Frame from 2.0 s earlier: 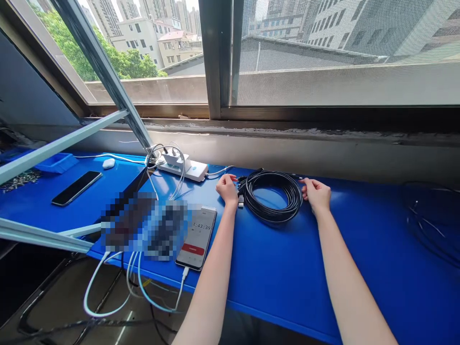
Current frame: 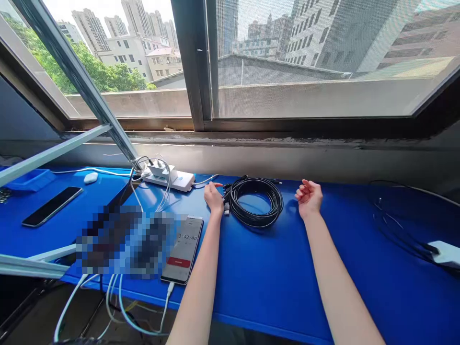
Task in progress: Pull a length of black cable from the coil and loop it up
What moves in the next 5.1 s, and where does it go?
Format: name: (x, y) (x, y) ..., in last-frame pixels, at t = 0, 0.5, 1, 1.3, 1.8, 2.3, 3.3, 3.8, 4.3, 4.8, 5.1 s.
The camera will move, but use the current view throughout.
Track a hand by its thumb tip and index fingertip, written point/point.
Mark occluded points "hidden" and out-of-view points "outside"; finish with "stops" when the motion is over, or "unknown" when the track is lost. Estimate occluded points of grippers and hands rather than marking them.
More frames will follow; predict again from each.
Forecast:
large coil of black cables: (255, 202) (255, 202) (255, 202) (255, 202) (255, 202) (255, 202) hidden hidden hidden (315, 209) (315, 209)
single black cable with plugs: hidden hidden hidden hidden hidden hidden hidden hidden hidden (310, 203) (270, 217)
left hand: (215, 179)/(216, 182) (214, 181)/(222, 181) (215, 185)/(228, 187) (224, 185)/(231, 189) (243, 186)/(248, 196) (247, 189)/(253, 203) (268, 203)/(273, 204) (256, 200)/(261, 201) (251, 194)/(257, 195) (274, 196)/(280, 208) (257, 184)/(268, 199)

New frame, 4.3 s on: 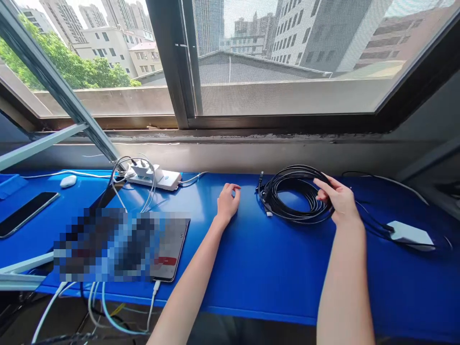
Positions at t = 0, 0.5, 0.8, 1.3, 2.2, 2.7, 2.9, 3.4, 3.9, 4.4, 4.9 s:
single black cable with plugs: hidden (284, 195) (250, 210) (228, 198) (264, 153) (334, 127) (306, 136) (254, 168) (239, 161) (242, 174) (241, 171)
left hand: (235, 190)/(241, 191) (254, 190)/(260, 202) (238, 180)/(249, 194) (218, 174)/(225, 176) (191, 167)/(207, 171) (181, 118)/(206, 149) (204, 123)/(216, 152) (234, 126)/(238, 158) (230, 118)/(239, 144) (231, 133)/(232, 129) (232, 124)/(233, 139)

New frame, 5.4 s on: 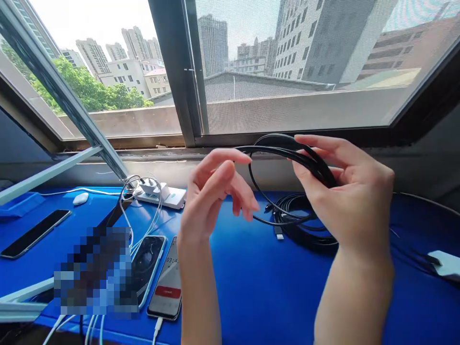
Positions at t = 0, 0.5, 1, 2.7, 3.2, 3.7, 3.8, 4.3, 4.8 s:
single black cable with plugs: (284, 178) (275, 185) (282, 164) (264, 166) (284, 163) (261, 175) (267, 170) (280, 143) (260, 166)
left hand: (239, 156)/(253, 163) (233, 156)/(222, 124) (229, 153)/(223, 180) (213, 154)/(230, 184) (260, 171)/(262, 189) (275, 180)/(272, 193) (273, 174)/(275, 189) (225, 140)/(231, 152) (217, 141)/(218, 151)
right hand: (293, 163)/(290, 143) (287, 165)/(302, 124) (309, 163)/(345, 129) (261, 166)/(258, 157) (288, 157)/(293, 135) (266, 178)/(258, 165) (279, 170)/(282, 153) (302, 140)/(306, 123) (284, 151)/(306, 109)

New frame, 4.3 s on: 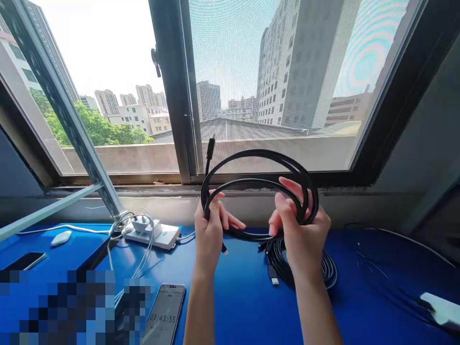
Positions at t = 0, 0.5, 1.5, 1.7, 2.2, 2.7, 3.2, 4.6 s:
single black cable with plugs: (259, 195) (245, 212) (251, 222) (249, 227) (243, 229) (235, 231) (241, 242) (246, 236)
left hand: (219, 192)/(224, 198) (212, 193)/(213, 197) (217, 195)/(218, 226) (218, 195)/(225, 202) (226, 199)/(238, 198) (225, 200)/(230, 213) (224, 208)/(226, 225) (238, 206)/(229, 216)
right hand: (273, 194)/(275, 180) (260, 202)/(272, 175) (268, 200)/(264, 184) (261, 200)/(256, 194) (255, 200)/(253, 188) (247, 204)/(239, 195) (252, 220)/(240, 202) (263, 193)/(252, 194)

